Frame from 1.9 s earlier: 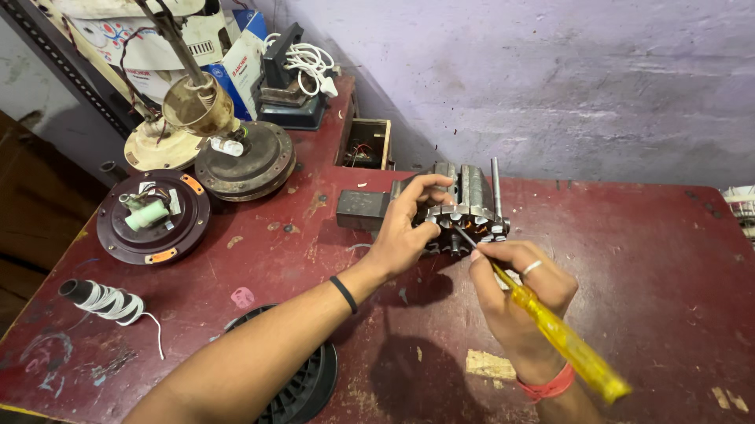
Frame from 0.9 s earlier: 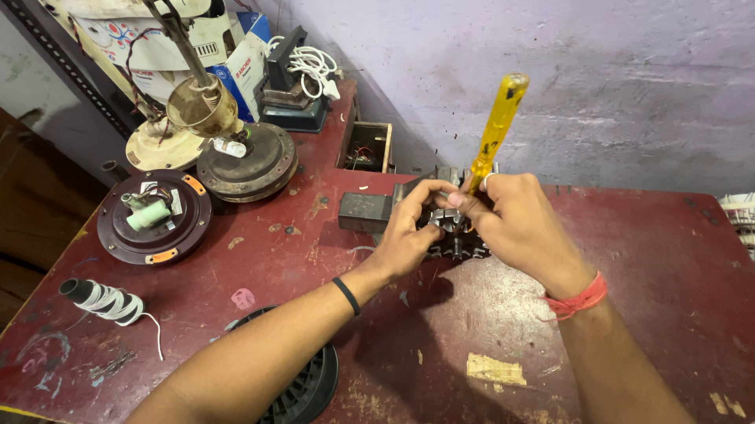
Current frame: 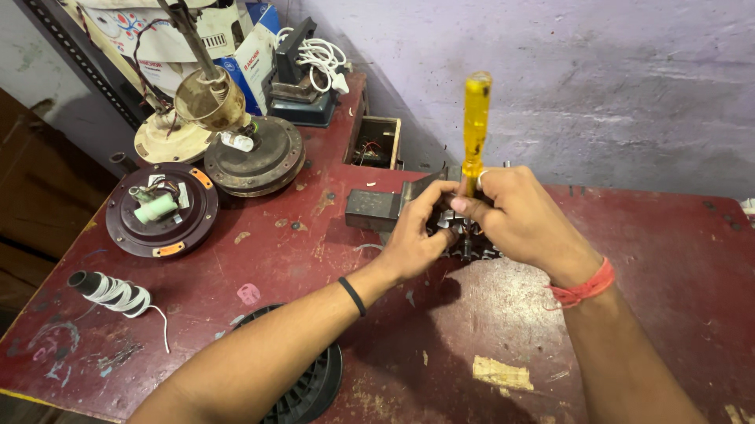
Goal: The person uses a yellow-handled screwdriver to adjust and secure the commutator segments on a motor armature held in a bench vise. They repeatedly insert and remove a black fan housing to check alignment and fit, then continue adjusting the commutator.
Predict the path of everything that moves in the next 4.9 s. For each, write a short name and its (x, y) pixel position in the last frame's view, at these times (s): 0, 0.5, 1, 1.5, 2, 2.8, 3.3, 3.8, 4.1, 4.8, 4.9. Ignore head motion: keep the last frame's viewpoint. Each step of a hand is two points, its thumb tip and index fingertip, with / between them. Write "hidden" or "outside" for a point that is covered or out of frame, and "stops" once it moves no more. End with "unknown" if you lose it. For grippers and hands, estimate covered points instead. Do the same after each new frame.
yellow-handled screwdriver: (472, 165) (667, 226) (555, 304) (526, 325) stops
left hand: (454, 230)/(465, 193) (468, 231)/(469, 187) (462, 229)/(470, 195) (445, 231)/(469, 199) (472, 236)/(472, 199) (473, 234)/(475, 206) (466, 239)/(483, 199) (476, 250)/(483, 202) (456, 245)/(482, 204) (434, 226)/(456, 186) (432, 223)/(455, 188)
right hand: (455, 198)/(470, 202) (582, 248)/(578, 265) (551, 332)/(565, 339) (483, 296)/(475, 266) (478, 265)/(481, 258) (495, 190)/(500, 183) (476, 231)/(472, 220) (436, 223)/(448, 235) (448, 224)/(446, 233) (463, 226)/(483, 221) (463, 226)/(473, 218)

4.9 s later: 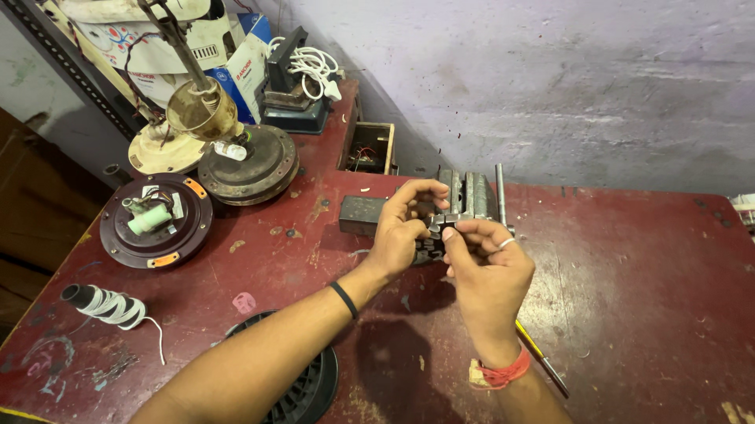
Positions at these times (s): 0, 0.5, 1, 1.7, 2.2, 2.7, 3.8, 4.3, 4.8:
black plastic spool of copper wire: (287, 377) (287, 377) (287, 377) (287, 377) (287, 377) (287, 377) (287, 377) (287, 377) (276, 353)
left hand: (421, 228)/(443, 193) (439, 213)/(452, 209) (433, 210)/(445, 203) (436, 212)/(449, 216) (450, 237)/(460, 213) (460, 240)/(464, 201) (437, 233)/(444, 202) (386, 212)/(396, 190) (301, 386)/(269, 297)
right hand: (451, 230)/(460, 223) (448, 234)/(449, 218) (444, 243)/(449, 229) (452, 262)/(455, 249) (438, 325)/(437, 312) (416, 368)/(416, 357) (412, 354)/(427, 360) (413, 346)/(423, 354) (422, 340)/(431, 355)

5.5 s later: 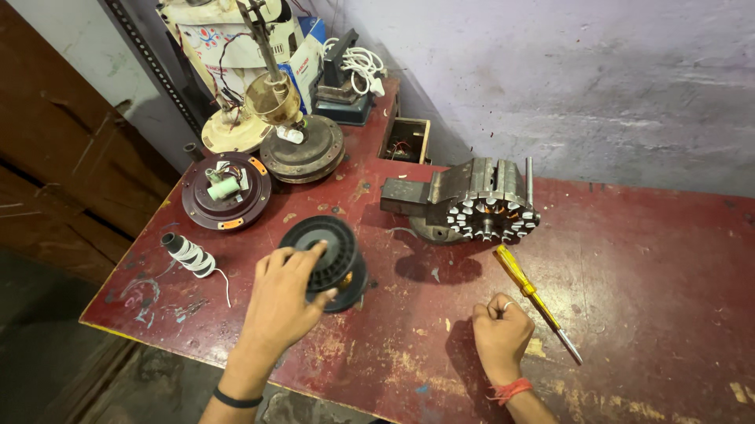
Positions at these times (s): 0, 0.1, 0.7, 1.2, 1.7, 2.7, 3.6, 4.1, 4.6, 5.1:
black plastic spool of copper wire: (324, 264) (312, 269) (291, 294) (309, 296) (280, 286) (386, 303) (296, 307) (327, 314) (314, 319) (314, 319)
left hand: (329, 295)/(320, 243) (334, 293)/(307, 241) (315, 336)/(313, 256) (325, 325)/(308, 257) (313, 302)/(281, 252) (365, 279)/(368, 226) (282, 324)/(291, 275) (348, 340)/(341, 303) (508, 203)/(520, 158) (499, 206)/(499, 179)
right hand: (484, 308)/(495, 323) (486, 308)/(497, 323) (508, 356)/(518, 365) (537, 352)/(541, 345) (550, 354)/(555, 343) (445, 327)/(440, 272) (560, 361)/(559, 349) (565, 235)/(583, 217) (511, 226)/(517, 228) (521, 180)/(523, 190)

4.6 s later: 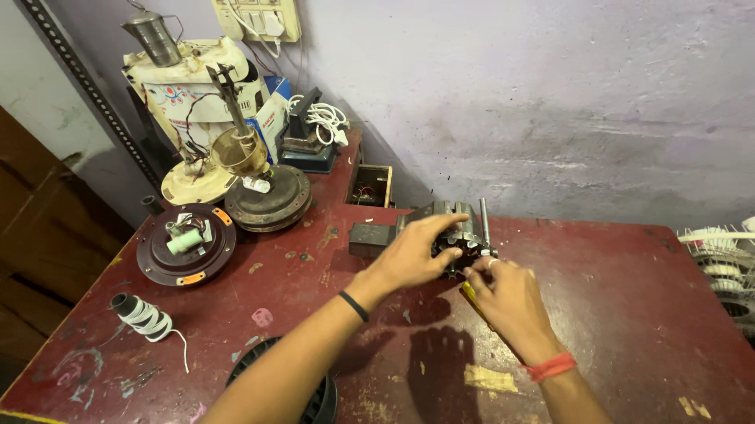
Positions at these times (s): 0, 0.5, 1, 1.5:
left hand: (461, 252)/(468, 211) (455, 254)/(452, 229) (447, 253)/(454, 233) (436, 249)/(447, 227)
right hand: (467, 272)/(473, 273) (471, 229)/(475, 237) (461, 213)/(470, 221) (479, 262)/(475, 258)

